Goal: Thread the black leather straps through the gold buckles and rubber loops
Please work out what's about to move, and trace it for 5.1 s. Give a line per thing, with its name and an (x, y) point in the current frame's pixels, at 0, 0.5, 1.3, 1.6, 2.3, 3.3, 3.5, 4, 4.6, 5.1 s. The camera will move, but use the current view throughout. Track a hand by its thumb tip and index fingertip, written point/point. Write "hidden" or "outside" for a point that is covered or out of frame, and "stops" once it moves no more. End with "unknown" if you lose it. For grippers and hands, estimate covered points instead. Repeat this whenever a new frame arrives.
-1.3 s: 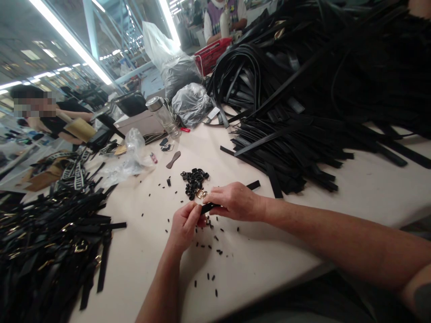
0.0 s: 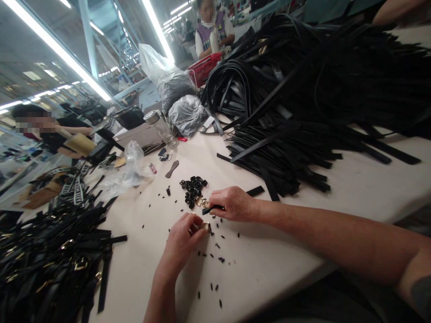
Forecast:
black leather strap: (211, 209) (212, 208) (214, 199) (216, 197) (213, 196) (213, 202) (214, 201) (214, 201) (213, 206) (212, 206)
gold buckle: (207, 228) (208, 228) hidden hidden (195, 207) (203, 204) (203, 205) (204, 204) (205, 208) (200, 211)
left hand: (204, 228)/(204, 229) (205, 229)/(205, 229) (210, 237)/(212, 238) (208, 240)/(208, 241) (194, 206)/(190, 205) (203, 209)/(199, 203) (201, 210)/(198, 203) (202, 210)/(198, 205) (202, 207)/(199, 202) (197, 209)/(196, 205)
right hand: (211, 209)/(213, 209) (211, 210)/(212, 209) (212, 202)/(212, 201) (213, 201)/(212, 200) (214, 200)/(212, 198) (207, 207)/(207, 204) (208, 207)/(207, 205) (210, 207)/(208, 204) (207, 210)/(206, 207) (212, 214)/(205, 212)

